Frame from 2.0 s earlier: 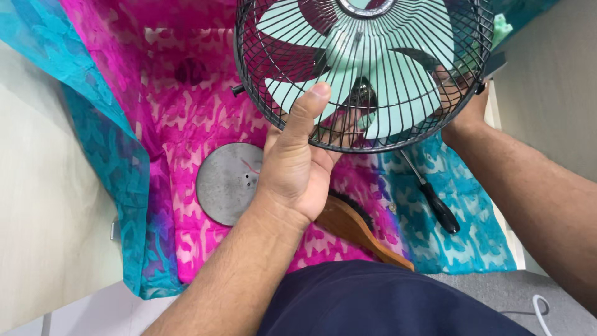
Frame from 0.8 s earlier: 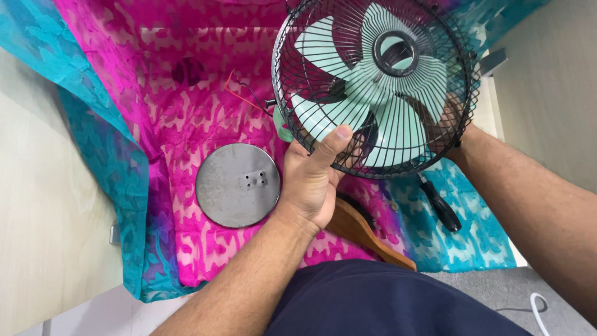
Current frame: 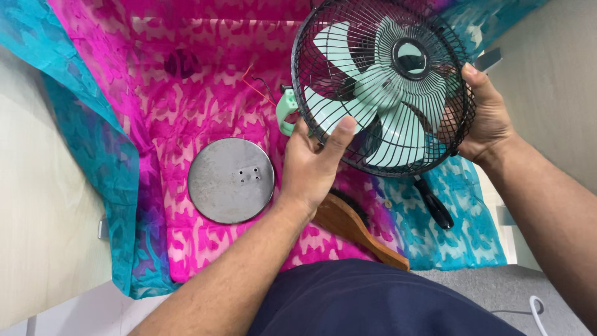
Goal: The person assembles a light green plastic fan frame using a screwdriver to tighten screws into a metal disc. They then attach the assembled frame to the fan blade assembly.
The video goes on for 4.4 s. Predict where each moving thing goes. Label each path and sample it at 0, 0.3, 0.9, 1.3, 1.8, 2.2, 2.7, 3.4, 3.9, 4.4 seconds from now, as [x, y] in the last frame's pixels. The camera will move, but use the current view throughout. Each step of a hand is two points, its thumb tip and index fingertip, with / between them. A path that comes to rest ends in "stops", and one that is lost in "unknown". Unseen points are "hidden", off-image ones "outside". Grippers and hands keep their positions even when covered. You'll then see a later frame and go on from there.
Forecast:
caged fan with light green blades and frame: [382, 86] [385, 85] [392, 83] [379, 80] [370, 80] [363, 59] [337, 40] [344, 18] [350, 18] [350, 20]
left hand: [347, 123]/[340, 114] [298, 108]/[268, 105] [300, 97]/[300, 89] [273, 112]/[297, 104] [287, 152]/[312, 140] [333, 164]/[334, 144] [344, 144]/[336, 134] [352, 128]/[339, 100] [355, 134]/[331, 91] [343, 121]/[294, 87]
right hand: [462, 65]/[422, 69] [467, 64]/[427, 63] [475, 59]/[433, 60] [466, 32]/[433, 33] [433, 2]/[405, 11] outside outside outside [457, 57]/[441, 47] [416, 88]/[415, 74]

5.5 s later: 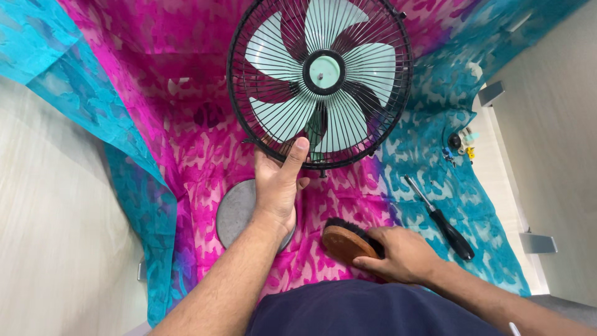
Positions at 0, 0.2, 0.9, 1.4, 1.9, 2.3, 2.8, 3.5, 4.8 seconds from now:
wooden brush with black bristles: [362, 248] [388, 227] [462, 178] [480, 158] [474, 163] stops
black-handled screwdriver: [439, 218] [439, 218] [434, 211] [467, 201] [460, 179] stops
left hand: [303, 141]/[284, 135] [307, 142]/[288, 134] [316, 142]/[303, 137] [318, 142]/[306, 141] [316, 142]/[308, 139] [309, 141]/[303, 139] [322, 143]/[311, 139] [316, 143]/[300, 137] [304, 138]/[293, 137]
right hand: [356, 263]/[373, 246] [378, 226]/[390, 222] [429, 217]/[442, 206] [457, 189]/[465, 181] [388, 131]/[385, 123] [372, 139]/[381, 125] [376, 137]/[378, 129] [384, 133]/[386, 125] [384, 136]/[375, 135]

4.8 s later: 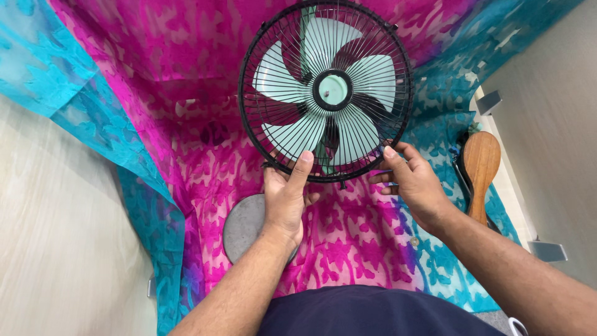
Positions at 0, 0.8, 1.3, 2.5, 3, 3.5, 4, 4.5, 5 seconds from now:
caged fan with light green blades and frame: [326, 91] [330, 91] [327, 91] [323, 93] [323, 93] [323, 93] [363, 90] [352, 94] [352, 93]
left hand: [308, 154]/[298, 153] [307, 155]/[290, 152] [300, 153]/[286, 149] [282, 150]/[243, 150] [307, 172]/[265, 136] [310, 167]/[265, 133] [317, 140]/[272, 125] [331, 140]/[326, 127] [327, 136]/[323, 125]
right hand: [388, 148]/[380, 148] [393, 143]/[383, 146] [383, 149]/[378, 148] [404, 142]/[426, 122] [367, 181]/[378, 132] [375, 153]/[412, 112] [410, 114]/[417, 101] [424, 128]/[417, 116] [350, 142]/[346, 118]

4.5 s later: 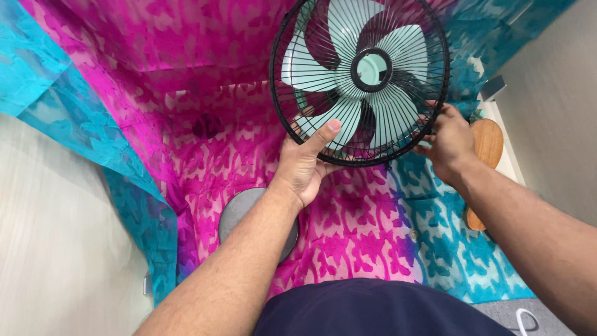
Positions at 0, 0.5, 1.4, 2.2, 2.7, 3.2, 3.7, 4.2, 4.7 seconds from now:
caged fan with light green blades and frame: [360, 77] [360, 75] [354, 90] [361, 109] stops
left hand: [338, 125]/[332, 112] [334, 121]/[329, 110] [326, 131]/[325, 121] [328, 144]/[335, 144] [319, 139]/[323, 139] [302, 146]/[279, 139] [344, 186]/[314, 147] [340, 188]/[310, 143] [343, 186]/[314, 146]
right hand: [433, 113]/[426, 100] [357, 128]/[352, 103] [383, 100]/[382, 74] [414, 124]/[434, 80] [451, 114]/[460, 94] [428, 158]/[442, 127] [403, 183]/[415, 127] [408, 191]/[422, 134] [406, 193]/[420, 132]

